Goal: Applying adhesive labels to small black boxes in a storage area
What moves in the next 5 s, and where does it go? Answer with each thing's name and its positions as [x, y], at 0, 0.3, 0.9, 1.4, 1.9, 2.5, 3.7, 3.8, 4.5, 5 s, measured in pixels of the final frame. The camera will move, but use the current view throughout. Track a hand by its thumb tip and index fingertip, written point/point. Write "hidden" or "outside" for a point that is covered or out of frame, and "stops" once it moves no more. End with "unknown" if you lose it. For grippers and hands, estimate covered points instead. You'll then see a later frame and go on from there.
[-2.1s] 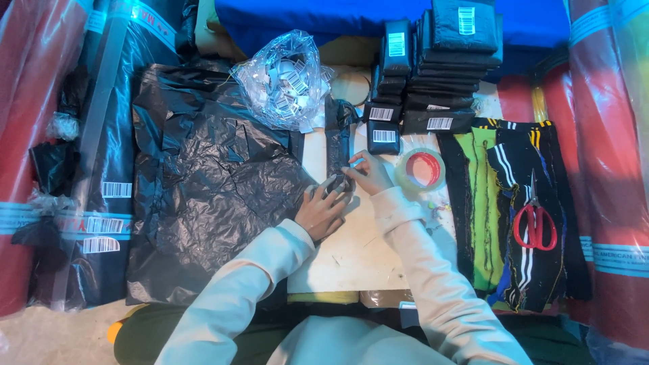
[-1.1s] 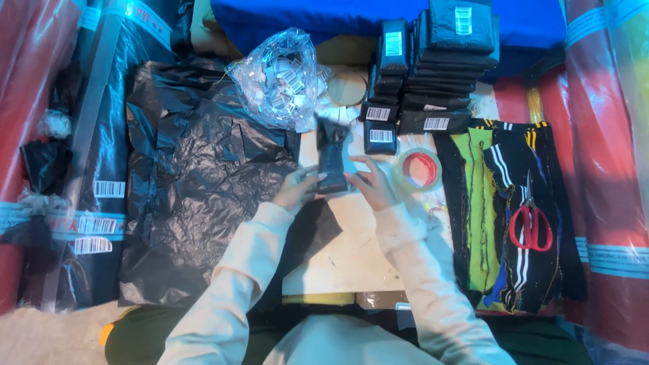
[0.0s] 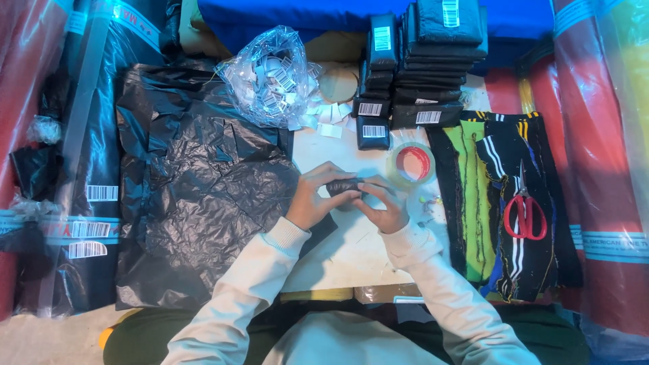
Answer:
small box wrapped in black plastic: [344, 188] [347, 198] [352, 196] [353, 194] [357, 195] [360, 204] [360, 206] [361, 205] [371, 187] [371, 190]
left hand: [355, 192]/[354, 176] [358, 204]/[356, 190] [363, 204]/[357, 188] [366, 195]/[353, 185] [371, 197]/[352, 188] [360, 197]/[357, 193] [360, 194]/[352, 197] [357, 191]/[352, 194] [356, 185]/[357, 195] [361, 174]/[363, 169]
right hand: [353, 198]/[360, 184] [356, 210]/[364, 195] [373, 198]/[374, 196] [363, 194]/[372, 182] [370, 180]/[369, 171] [373, 195]/[371, 189] [361, 216]/[369, 197] [360, 214]/[368, 195] [379, 186]/[383, 171] [361, 186]/[370, 170]

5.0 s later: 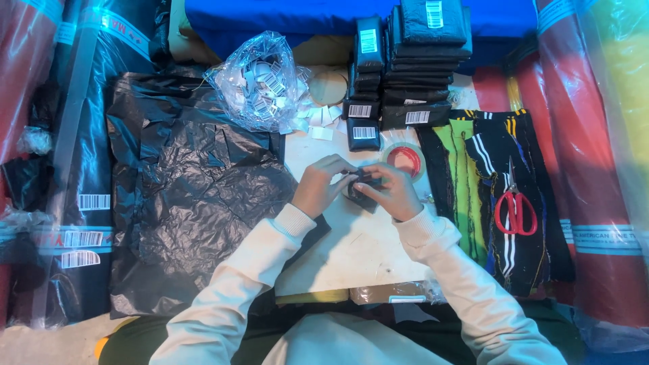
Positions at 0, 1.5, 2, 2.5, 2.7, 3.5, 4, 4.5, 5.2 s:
small box wrapped in black plastic: [362, 191] [344, 175] [344, 177] [346, 179] [347, 183] [349, 183] [343, 192] [345, 188] [341, 193]
left hand: [351, 175]/[353, 170] [333, 182]/[330, 190] [328, 180]/[327, 194] [335, 182]/[327, 191] [335, 186]/[322, 173] [343, 189]/[342, 182] [337, 180]/[338, 179] [337, 176]/[335, 186] [335, 178]/[336, 179]
right hand: [353, 187]/[361, 170] [358, 180]/[364, 178] [365, 178]/[360, 185] [355, 179]/[355, 178] [361, 183]/[351, 185] [362, 183]/[364, 171] [357, 183]/[360, 178] [350, 176]/[355, 176] [347, 166]/[354, 176]

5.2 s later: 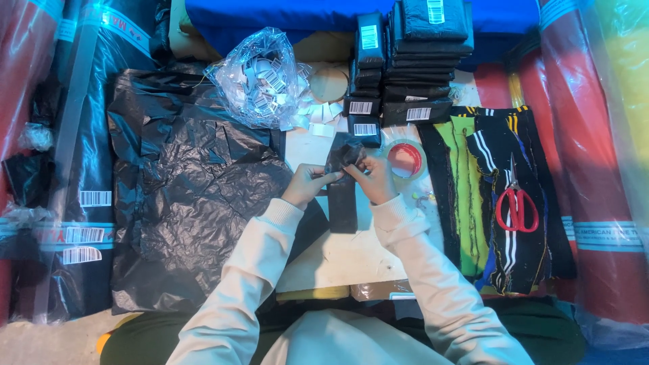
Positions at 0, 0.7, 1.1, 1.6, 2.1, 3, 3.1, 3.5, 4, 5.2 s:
small box wrapped in black plastic: [343, 191] [320, 189] [322, 199] [320, 202] [308, 191] [331, 187] [331, 186] [330, 183] [329, 182] [331, 188]
left hand: [337, 176]/[337, 177] [328, 169]/[328, 178] [336, 187]/[326, 196] [333, 192]/[325, 201] [315, 170]/[315, 177] [317, 159]/[313, 163] [316, 155]/[313, 160] [309, 140]/[305, 148] [315, 149]/[309, 152] [327, 163]/[329, 158]
right hand: [349, 164]/[355, 174] [362, 168]/[362, 139] [362, 184]/[354, 174] [375, 185]/[373, 182] [382, 164]/[379, 158] [329, 194]/[326, 181] [328, 193]/[326, 179] [325, 192]/[325, 169] [322, 191]/[329, 169] [320, 196]/[331, 173]

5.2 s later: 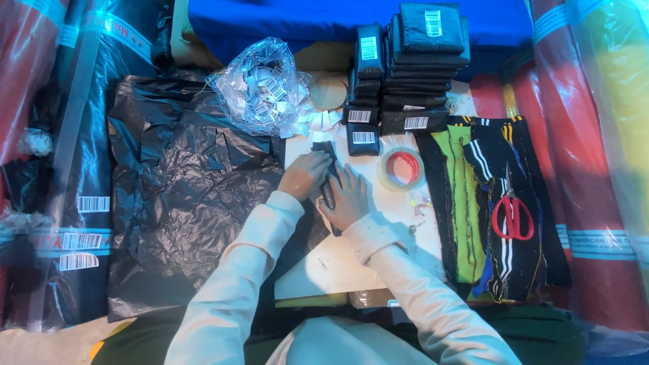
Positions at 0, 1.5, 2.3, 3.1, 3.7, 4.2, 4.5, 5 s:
small box wrapped in black plastic: [329, 193] [336, 201] stops
left hand: [325, 168]/[328, 164] [329, 191]/[325, 187] [326, 192]/[329, 185] [324, 172]/[317, 152] [322, 183]/[313, 171] [319, 185]/[315, 176] [318, 187]/[316, 179] [318, 186]/[317, 182]
right hand: [318, 200]/[329, 178] [338, 180]/[345, 169] [341, 179]/[344, 177] [333, 182]/[329, 182] [333, 177]/[330, 171] [332, 167]/[329, 165] [314, 164]/[325, 159] [325, 163]/[327, 152]

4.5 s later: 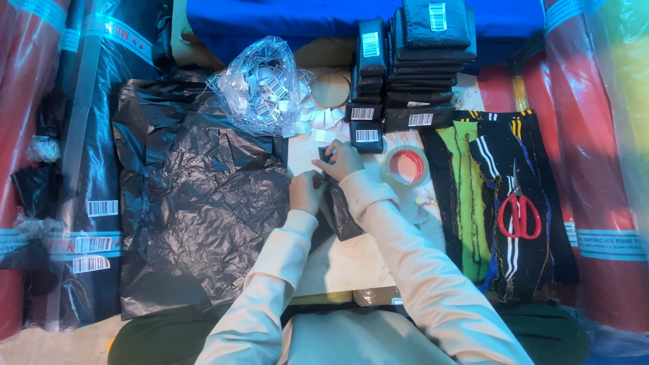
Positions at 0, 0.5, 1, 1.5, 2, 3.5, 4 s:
left hand: [322, 186]/[320, 178] [322, 186]/[321, 181] [322, 187]/[317, 177] [324, 180]/[321, 171] [327, 189]/[327, 182] [334, 202]/[327, 194] [329, 188]/[330, 174]
right hand: [318, 163]/[329, 157] [329, 162]/[331, 150] [326, 155]/[328, 142] [330, 156]/[332, 148] [333, 174]/[337, 165] [334, 177]/[329, 170] [343, 181]/[347, 171]

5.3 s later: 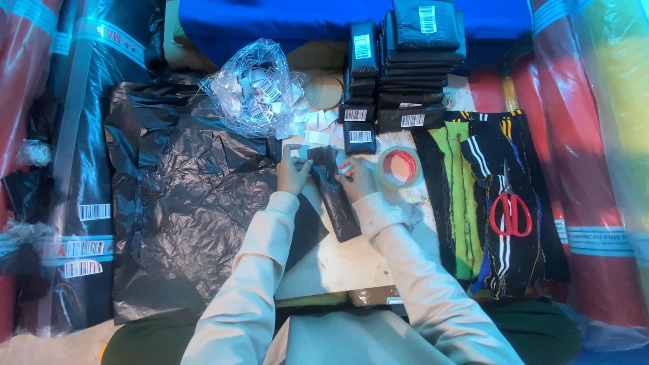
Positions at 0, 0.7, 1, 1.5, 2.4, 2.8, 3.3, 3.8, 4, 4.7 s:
small box wrapped in black plastic: [335, 200] [337, 199] [338, 199] [338, 203] [336, 202] [333, 201] [337, 203] [337, 203] [335, 195] [328, 169]
left hand: [308, 162]/[299, 148] [324, 157]/[320, 143] [324, 157]/[324, 146] [329, 181]/[328, 168] [320, 166]/[318, 156] [313, 161]/[313, 156] [314, 162]/[313, 155] [315, 152]/[315, 147] [309, 143]/[306, 134] [325, 131]/[315, 115]
right hand: [340, 177]/[341, 170] [336, 179]/[341, 179] [336, 180]/[339, 173] [338, 181]/[341, 171] [334, 181]/[335, 179] [335, 181]/[334, 180] [332, 181]/[331, 175] [338, 165]/[336, 170] [339, 171]/[337, 174] [336, 155]/[339, 160]

